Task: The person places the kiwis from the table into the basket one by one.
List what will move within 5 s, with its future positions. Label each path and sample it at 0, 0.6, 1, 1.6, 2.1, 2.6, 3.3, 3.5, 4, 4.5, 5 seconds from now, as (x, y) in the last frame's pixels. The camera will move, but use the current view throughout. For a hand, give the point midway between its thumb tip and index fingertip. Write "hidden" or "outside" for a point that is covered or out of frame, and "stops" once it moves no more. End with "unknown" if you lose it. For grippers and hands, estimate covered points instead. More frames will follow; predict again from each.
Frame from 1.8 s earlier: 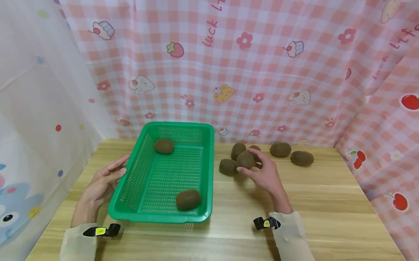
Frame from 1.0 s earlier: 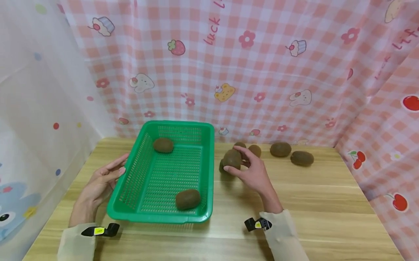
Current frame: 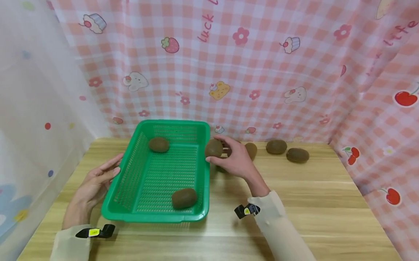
brown kiwi: (214, 149) (205, 146) (202, 147) (198, 146) (195, 153) (162, 184) stops
right hand: (209, 146) (200, 144) (197, 144) (193, 144) (194, 144) (198, 144) (200, 148) (203, 150) (209, 153) (217, 153) (224, 155)

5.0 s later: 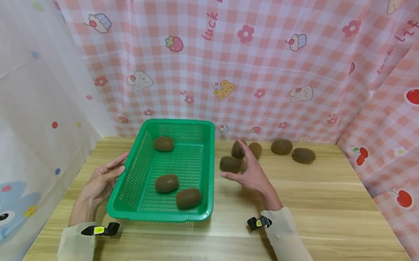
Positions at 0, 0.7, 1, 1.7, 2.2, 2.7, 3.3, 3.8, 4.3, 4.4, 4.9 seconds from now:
brown kiwi: (230, 165) (230, 165) (230, 165) (231, 164) (232, 165) (233, 163) (233, 162) (232, 160) (230, 157) stops

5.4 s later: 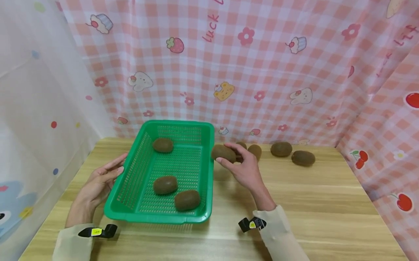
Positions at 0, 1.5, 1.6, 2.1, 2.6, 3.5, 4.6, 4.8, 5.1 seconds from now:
brown kiwi: (223, 154) (202, 145) (201, 146) (199, 147) (180, 182) stops
right hand: (219, 151) (197, 144) (196, 144) (193, 145) (195, 146) (207, 140) (223, 141) (226, 141) (231, 139)

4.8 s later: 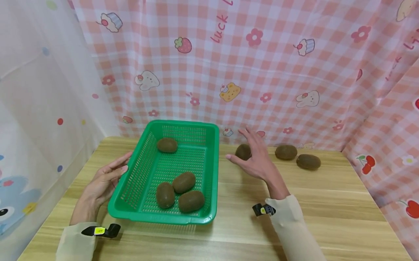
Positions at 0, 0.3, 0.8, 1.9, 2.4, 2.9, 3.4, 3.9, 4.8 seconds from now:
right hand: (231, 142) (236, 140) (248, 138) (272, 135) (286, 136) unknown

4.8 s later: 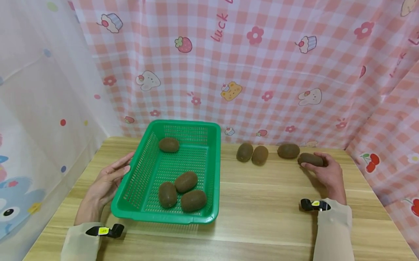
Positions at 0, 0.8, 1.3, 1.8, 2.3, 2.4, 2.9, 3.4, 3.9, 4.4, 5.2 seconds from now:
brown kiwi: (310, 161) (309, 157) (305, 153) (298, 150) (292, 148) (291, 148) (285, 147) (278, 145) (274, 146) (265, 146) (251, 149)
right hand: (302, 157) (301, 153) (297, 149) (291, 146) (285, 144) (284, 144) (279, 143) (273, 143) (267, 143) (259, 143) (245, 145)

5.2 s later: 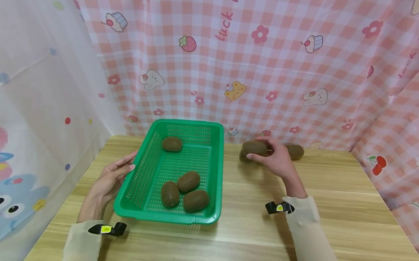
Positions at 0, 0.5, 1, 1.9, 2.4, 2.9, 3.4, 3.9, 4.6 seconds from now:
brown kiwi: (255, 149) (248, 150) (239, 152) (225, 148) (219, 148) (215, 146) (164, 161) stops
right hand: (248, 146) (242, 147) (234, 150) (220, 147) (215, 147) (210, 145) (210, 144) (210, 140) (211, 140)

